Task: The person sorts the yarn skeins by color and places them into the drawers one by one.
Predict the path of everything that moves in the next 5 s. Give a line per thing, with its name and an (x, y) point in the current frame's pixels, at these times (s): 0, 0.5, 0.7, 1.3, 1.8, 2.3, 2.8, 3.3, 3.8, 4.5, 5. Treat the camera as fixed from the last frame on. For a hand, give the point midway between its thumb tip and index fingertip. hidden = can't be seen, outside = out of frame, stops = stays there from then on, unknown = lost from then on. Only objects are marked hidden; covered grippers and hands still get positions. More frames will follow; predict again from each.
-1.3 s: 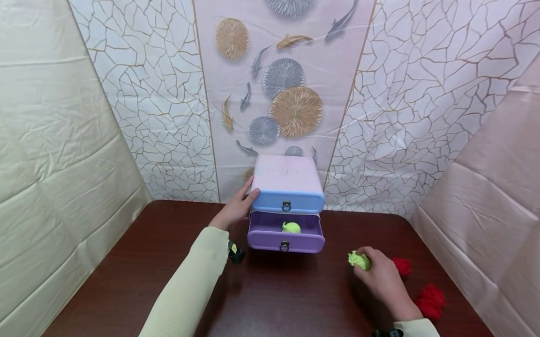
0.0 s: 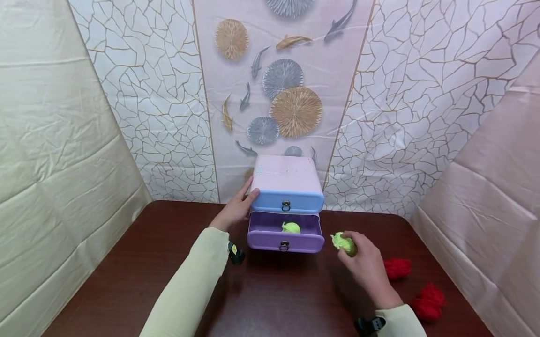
lime green yarn skein: (343, 243) (338, 237) (335, 235) (326, 228) (321, 226) (307, 232) stops
right hand: (346, 241) (341, 235) (338, 232) (329, 226) (322, 224) (324, 228) (321, 239) (309, 247) (296, 252) (284, 254) (283, 253)

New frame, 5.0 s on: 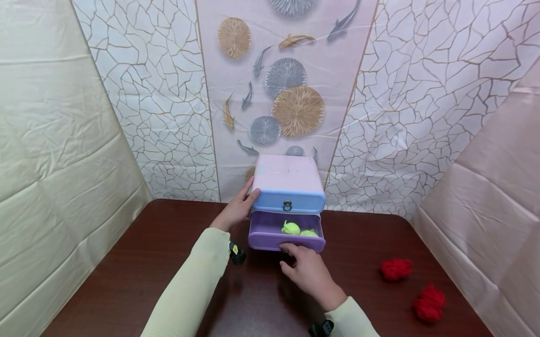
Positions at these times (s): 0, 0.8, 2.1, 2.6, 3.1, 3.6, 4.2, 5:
purple plastic drawer with ring pull: (287, 240) (286, 240) (288, 231) (286, 225) (286, 221) stops
right hand: (285, 253) (285, 252) (288, 242) (285, 235) (285, 230) (285, 227) (285, 226) (286, 234)

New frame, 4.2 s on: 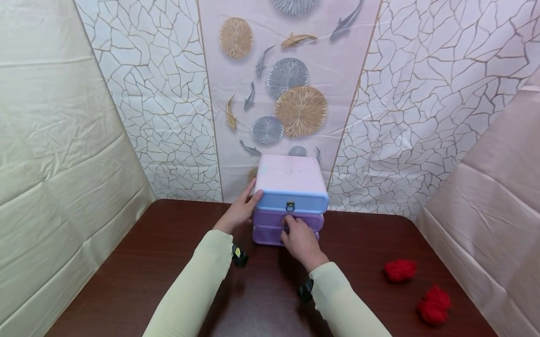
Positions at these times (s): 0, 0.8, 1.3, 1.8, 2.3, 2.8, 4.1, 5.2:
purple plastic drawer with ring pull: (285, 237) (285, 237) (285, 237) (287, 237) (287, 239) (288, 242) (288, 247) (287, 251)
right hand: (288, 227) (288, 234) (289, 242) (287, 243) (289, 245) (290, 248) (290, 256) (289, 261)

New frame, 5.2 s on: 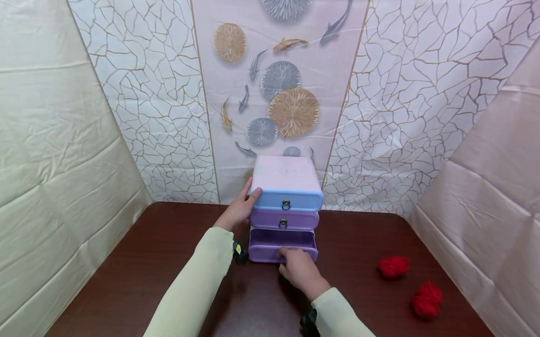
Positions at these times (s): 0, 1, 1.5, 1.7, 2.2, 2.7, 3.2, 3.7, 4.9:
right hand: (285, 260) (285, 266) (284, 267) (284, 267) (289, 265) (295, 261) (305, 256) (314, 252) (338, 246)

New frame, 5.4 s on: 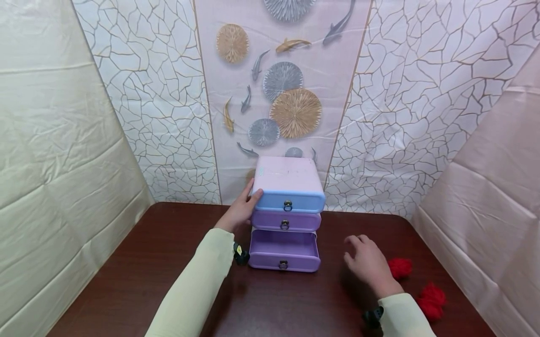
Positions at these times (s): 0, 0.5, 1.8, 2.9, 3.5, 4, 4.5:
red yarn skein: (398, 268) (398, 268) hidden (387, 268) (383, 267) (376, 263) (369, 259)
right hand: (349, 247) (359, 248) (381, 255) (391, 265) (388, 266) (381, 261) (373, 258)

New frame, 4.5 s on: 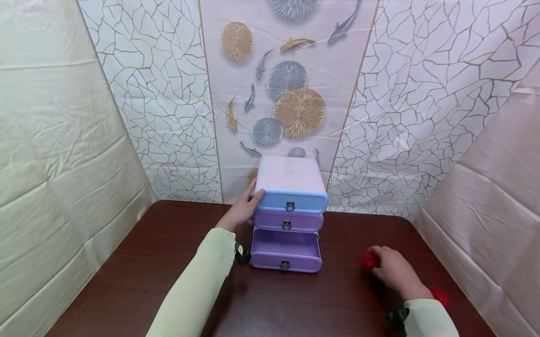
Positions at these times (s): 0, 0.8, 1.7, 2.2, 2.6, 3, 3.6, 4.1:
red yarn skein: (372, 260) (360, 254) (340, 249) (329, 246) (321, 244) (315, 243) (306, 242) (299, 251)
right hand: (376, 259) (362, 253) (343, 247) (332, 244) (325, 242) (319, 240) (309, 240) (306, 239)

